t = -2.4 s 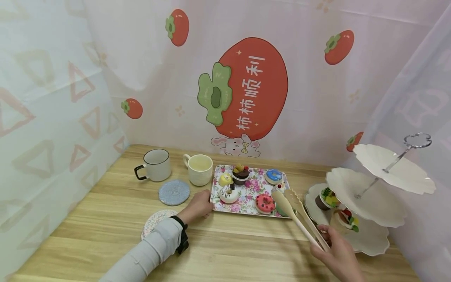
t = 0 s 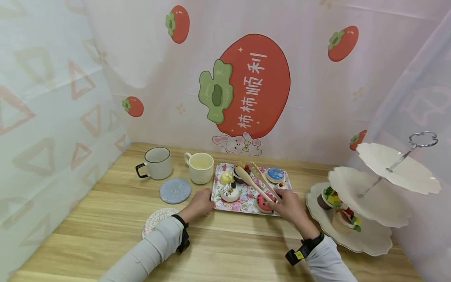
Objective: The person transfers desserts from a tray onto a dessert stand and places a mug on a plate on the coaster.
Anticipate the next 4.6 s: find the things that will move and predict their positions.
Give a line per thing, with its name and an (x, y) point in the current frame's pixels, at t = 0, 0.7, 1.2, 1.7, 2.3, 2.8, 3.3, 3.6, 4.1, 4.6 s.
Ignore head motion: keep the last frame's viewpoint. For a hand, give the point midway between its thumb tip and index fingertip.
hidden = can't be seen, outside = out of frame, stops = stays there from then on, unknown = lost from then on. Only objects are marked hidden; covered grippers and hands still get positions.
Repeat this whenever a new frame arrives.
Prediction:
wooden serving tongs: (258, 183) (257, 184) (257, 185) (257, 184) (258, 185) (260, 186) (267, 189) (272, 192) (281, 197) (296, 207)
chocolate cupcake with fruit topping: (241, 173) (241, 173) (241, 173) (242, 173) (242, 175) (243, 175) (248, 175) (252, 176) (258, 179) (273, 188)
right hand: (268, 196) (267, 198) (266, 199) (267, 198) (269, 199) (270, 200) (277, 205) (283, 210) (291, 217) (307, 229)

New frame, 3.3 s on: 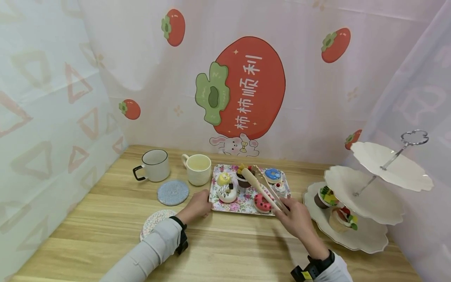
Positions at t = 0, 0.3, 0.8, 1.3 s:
wooden serving tongs: (264, 189) (269, 192) (277, 197) (292, 206)
chocolate cupcake with fruit topping: (245, 175) (249, 177) (255, 180) (270, 188)
right hand: (274, 205) (280, 209) (288, 217) (304, 228)

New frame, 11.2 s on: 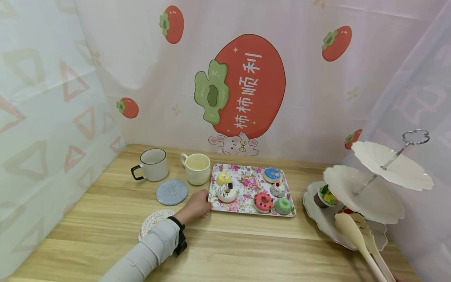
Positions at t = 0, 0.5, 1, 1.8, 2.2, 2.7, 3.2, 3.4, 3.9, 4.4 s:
wooden serving tongs: hidden hidden hidden (296, 222) (290, 218) (286, 215) (282, 212) stops

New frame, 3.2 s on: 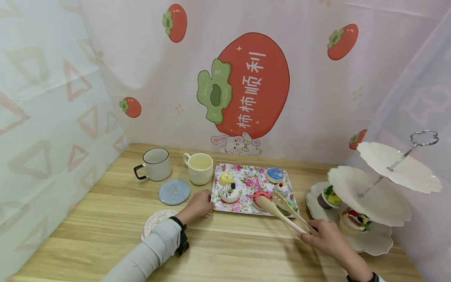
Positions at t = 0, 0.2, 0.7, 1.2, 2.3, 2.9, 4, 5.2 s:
wooden serving tongs: (285, 213) (285, 212) (284, 214) (283, 211) (312, 199) (340, 196) (366, 197) (370, 197)
red frosted donut: (262, 200) (262, 199) (262, 199) (262, 196) (286, 176) (312, 169) (340, 172) (344, 176)
right hand: (298, 235) (300, 236) (295, 232) (296, 232) (326, 220) (354, 217) (385, 218) (386, 219)

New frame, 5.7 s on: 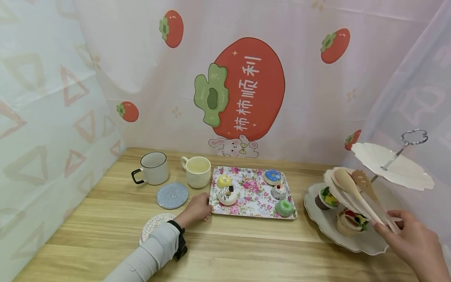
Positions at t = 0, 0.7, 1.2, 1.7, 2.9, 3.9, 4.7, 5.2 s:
wooden serving tongs: (363, 197) (340, 197) (313, 196) (292, 195) (254, 209) (247, 208) stops
right hand: (380, 219) (351, 220) (329, 217) (307, 216) (268, 224) (261, 223) (261, 226) (262, 229)

